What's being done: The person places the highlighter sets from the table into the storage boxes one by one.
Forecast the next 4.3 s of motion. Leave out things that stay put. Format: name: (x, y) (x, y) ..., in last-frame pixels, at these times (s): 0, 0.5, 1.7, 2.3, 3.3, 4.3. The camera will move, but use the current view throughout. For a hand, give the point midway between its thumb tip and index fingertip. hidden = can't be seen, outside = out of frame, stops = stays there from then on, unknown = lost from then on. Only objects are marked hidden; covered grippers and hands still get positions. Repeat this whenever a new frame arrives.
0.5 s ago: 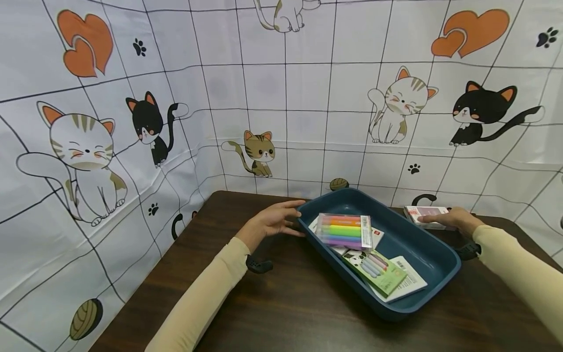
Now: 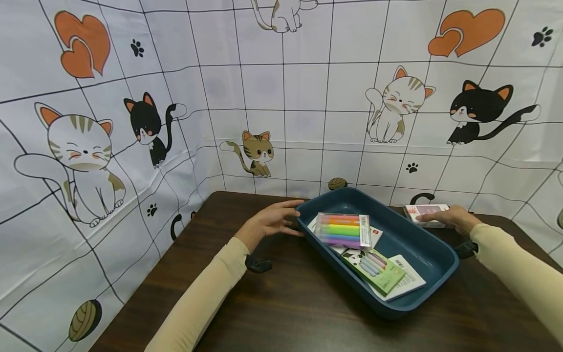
pink and white highlighter box: (428, 215) (428, 213) (426, 211) (430, 205) (437, 202) (419, 212)
right hand: (432, 215) (430, 213) (438, 206) (438, 201) (448, 199) (436, 205)

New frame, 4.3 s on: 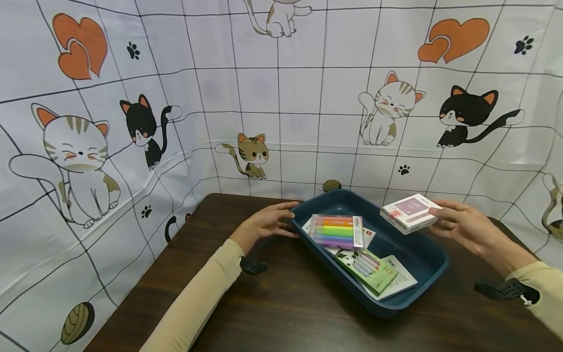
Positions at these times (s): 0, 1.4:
pink and white highlighter box: (411, 212) (392, 249)
right hand: (426, 205) (405, 235)

